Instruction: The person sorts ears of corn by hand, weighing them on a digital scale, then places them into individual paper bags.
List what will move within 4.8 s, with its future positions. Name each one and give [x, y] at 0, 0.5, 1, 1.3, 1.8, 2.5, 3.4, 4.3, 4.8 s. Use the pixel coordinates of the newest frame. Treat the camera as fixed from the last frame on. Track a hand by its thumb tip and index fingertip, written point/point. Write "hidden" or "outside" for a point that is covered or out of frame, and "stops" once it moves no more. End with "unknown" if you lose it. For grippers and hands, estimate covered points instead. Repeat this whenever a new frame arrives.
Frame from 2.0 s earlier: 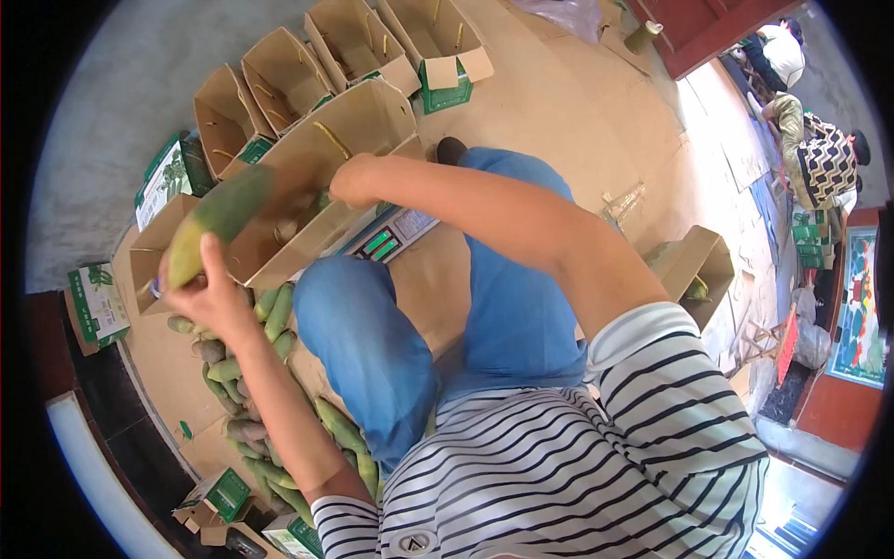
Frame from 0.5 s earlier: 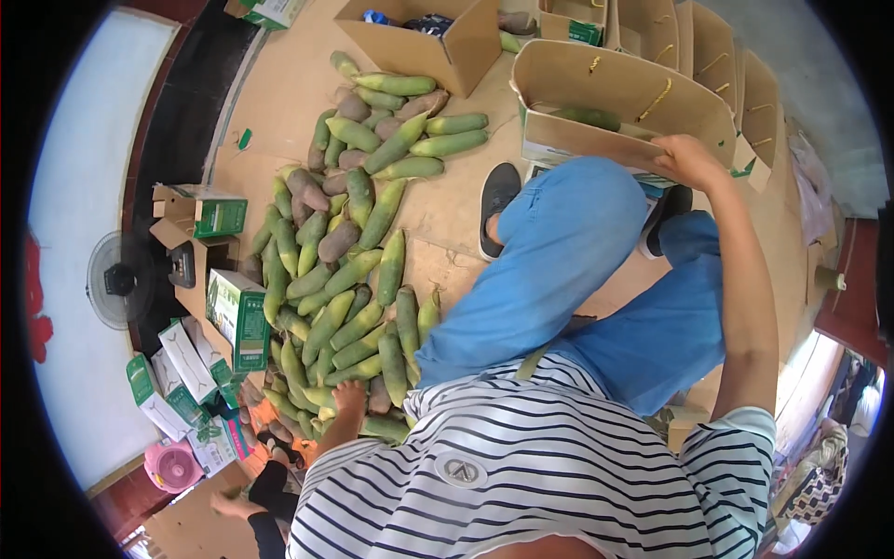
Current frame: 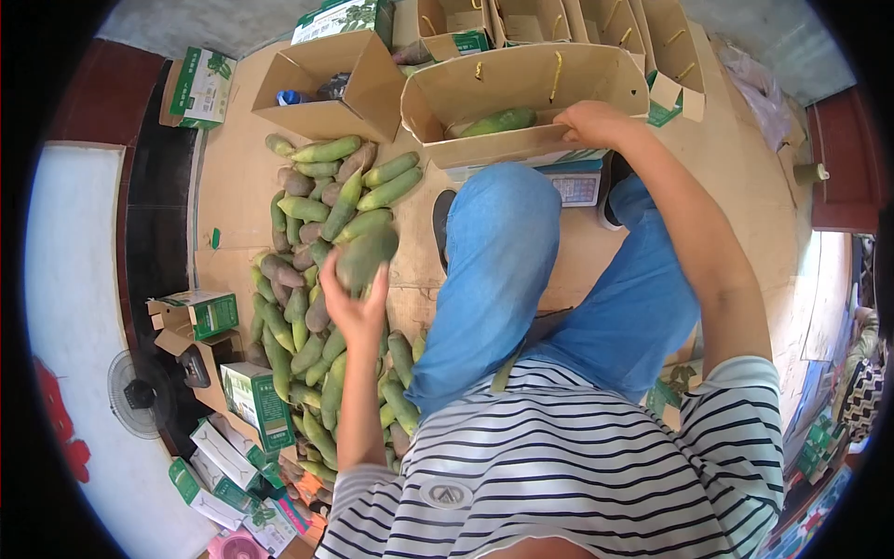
thick green radish: [366, 257] hidden hidden hidden [533, 122] [533, 122] [533, 122] hidden hidden
dark green radish: [407, 405] [405, 397] [404, 389] [404, 382] [353, 211] hidden hidden [504, 121] [504, 121]
long green radish with thin root: [401, 358] [401, 358] [401, 358] [401, 358] [401, 358] [399, 355] [379, 276] [503, 107] [503, 107]
left hand: [381, 268]/[339, 250] [433, 279]/[417, 267] [410, 394]/[387, 392] [416, 394]/[393, 397] [365, 219]/[340, 207] [408, 360]/[393, 356] [380, 310]/[380, 305] [390, 309]/[385, 309] [395, 331]/[392, 330]

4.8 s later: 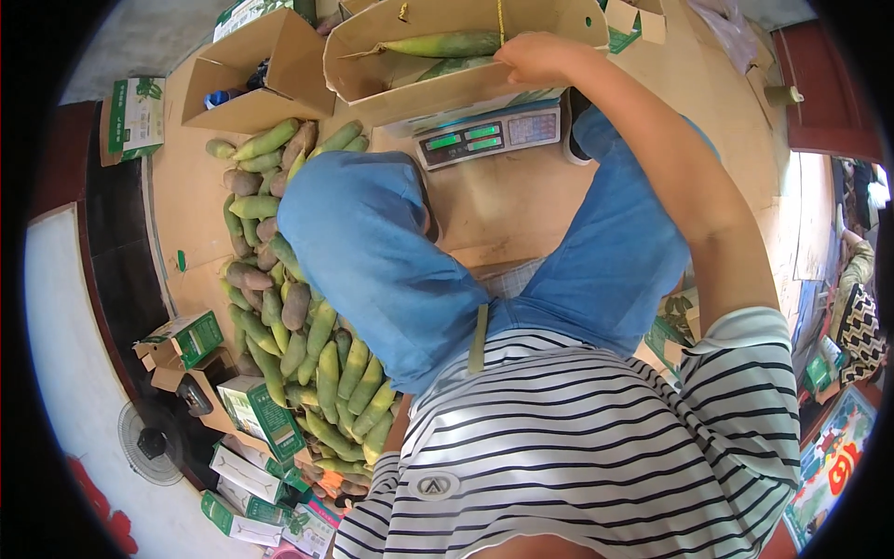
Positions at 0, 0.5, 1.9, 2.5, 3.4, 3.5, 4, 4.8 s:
long green radish: hidden hidden hidden hidden [386, 375] [386, 375] [386, 375] [374, 48]
left hand: [373, 308]/[371, 307] [374, 310]/[377, 308] [363, 211]/[312, 182] [366, 208]/[313, 180] [378, 383]/[366, 384] [392, 396]/[378, 394] [385, 393]/[379, 389] [332, 83]/[312, 76]
right hand: [517, 79]/[508, 67] [519, 75]/[512, 66] [467, 62]/[474, 36] [474, 66]/[497, 50] [508, 67]/[489, 47] [512, 67]/[493, 47] [512, 73]/[494, 51] [496, 85]/[494, 70]

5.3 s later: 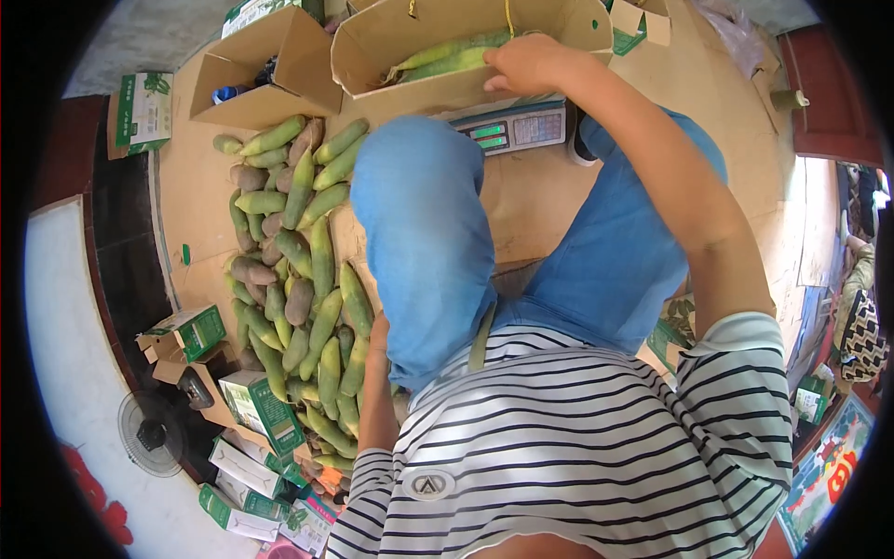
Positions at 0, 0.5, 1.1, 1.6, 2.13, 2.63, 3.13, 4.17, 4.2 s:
tapered green radish: [356, 299] [356, 299] [356, 299] [356, 299] [371, 288] [371, 262] [429, 39] [460, 39] [460, 39]
left hand: [400, 309]/[397, 307] [400, 325]/[395, 325] [405, 344]/[395, 344] [379, 340]/[366, 343] [395, 315]/[372, 319] [388, 287]/[383, 286] [373, 76]/[325, 31] [435, 78]/[413, 53] [434, 79]/[413, 54]
right hand: [493, 84]/[502, 68] [477, 73]/[491, 55] [512, 76]/[494, 58] [519, 70]/[503, 51] [526, 72]/[511, 51] [519, 79]/[506, 60] [510, 84]/[504, 70] [518, 63]/[520, 48] [519, 66]/[520, 50]

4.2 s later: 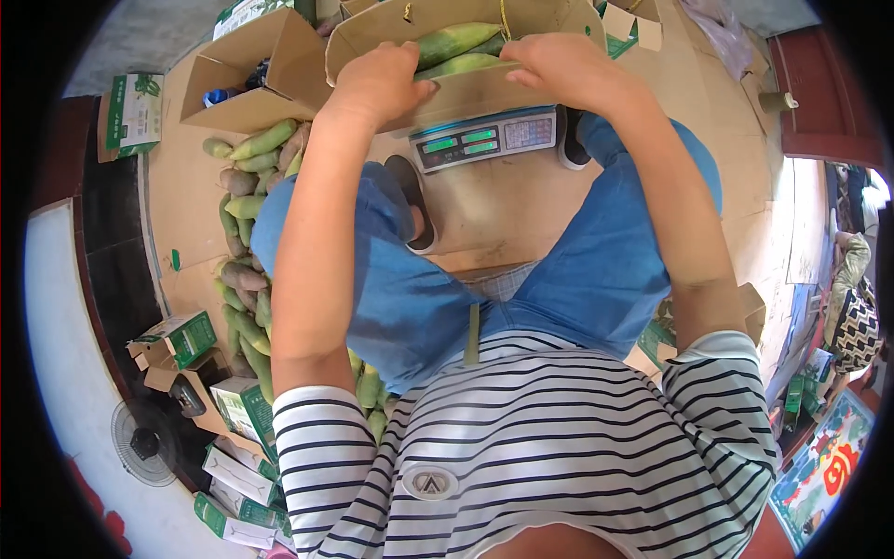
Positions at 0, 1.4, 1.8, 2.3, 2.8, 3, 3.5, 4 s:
cardboard box with yellow rope handles: [464, 59] [467, 51] [462, 57] [513, 59] [711, 231] [707, 267] [718, 265] [712, 259]
left hand: [430, 83]/[408, 57] [350, 55]/[331, 64] [337, 63]/[332, 74] [393, 31]/[378, 39] [664, 218]/[653, 230] [674, 260]/[661, 253] [420, 70]/[418, 62] [437, 116]/[426, 113]
right hand: [514, 71]/[516, 55] [644, 72]/[641, 80] [573, 40]/[592, 50] [637, 101]/[637, 104] [773, 249]/[773, 248] [753, 260]/[753, 255] [627, 300]/[627, 296] [657, 295]/[653, 302]

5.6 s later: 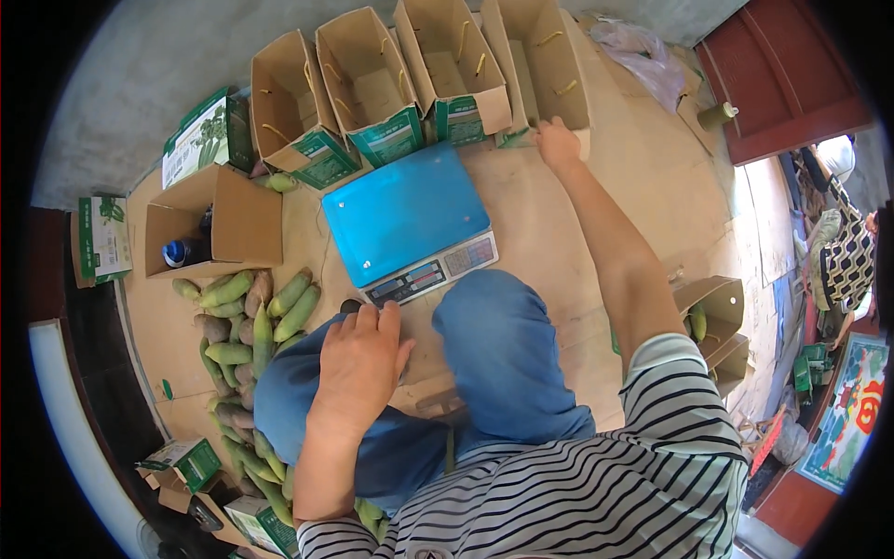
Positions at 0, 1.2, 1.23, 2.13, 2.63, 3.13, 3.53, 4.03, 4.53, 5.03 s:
cardboard box with yellow handles and open flaps: [536, 70] [534, 211] [517, 200] [352, 232] [348, 228] [337, 234] [370, 207] stops
left hand: [407, 345]/[392, 310] [411, 329]/[388, 313] [414, 328]/[391, 311] [396, 318]/[373, 305] [402, 312]/[384, 295] [443, 326]/[442, 297] [324, 437]/[308, 429] [439, 499]/[419, 498] [445, 496]/[431, 508] [360, 446]/[348, 450]
right hand: [540, 137]/[544, 125] [581, 290]/[582, 273] [573, 282]/[572, 264] [442, 222]/[430, 202] [433, 218]/[420, 205] [436, 211]/[431, 208] [447, 208]/[432, 187] stops

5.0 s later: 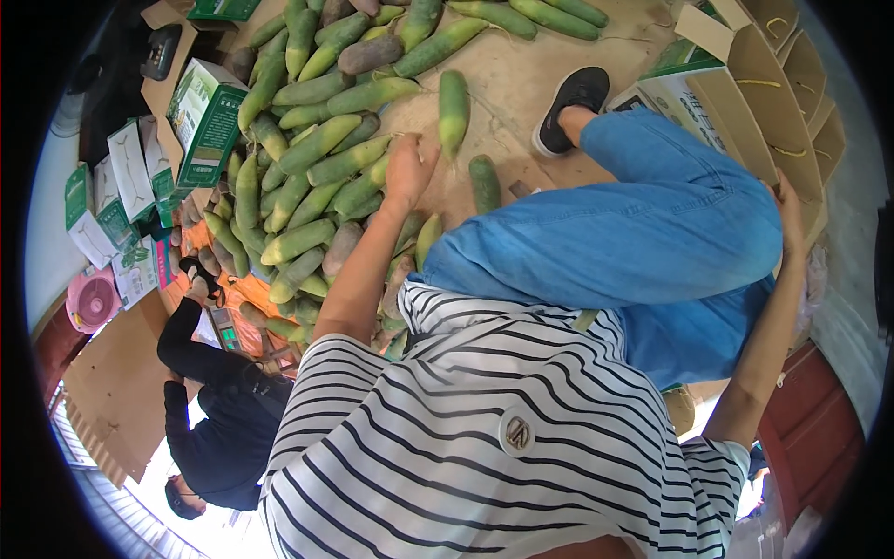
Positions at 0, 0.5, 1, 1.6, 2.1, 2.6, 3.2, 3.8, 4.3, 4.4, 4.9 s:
cardboard box with yellow handles and open flaps: [740, 112] [735, 109] [738, 114] [816, 260] stops
small green radish: [427, 239] [426, 229] [440, 181] [571, 181] hidden hidden hidden hidden hidden hidden hidden
left hand: [434, 144]/[413, 133] [432, 219]/[428, 216] [442, 135]/[429, 122] [549, 239]/[564, 226] [527, 329]/[538, 327] [504, 332]/[525, 319] [517, 307]/[534, 300] [516, 319]/[525, 314] [444, 286]/[435, 286] [418, 303]/[416, 301] [395, 322]/[403, 310]
right hand: [762, 180]/[763, 164] [760, 180]/[762, 166] [764, 179]/[767, 165] [706, 315]/[712, 303] [597, 387]/[598, 377] [576, 387]/[589, 376] [581, 360]/[586, 350] [578, 385]/[577, 364] [580, 400]/[590, 384] [584, 410]/[588, 397] [566, 428]/[572, 397]

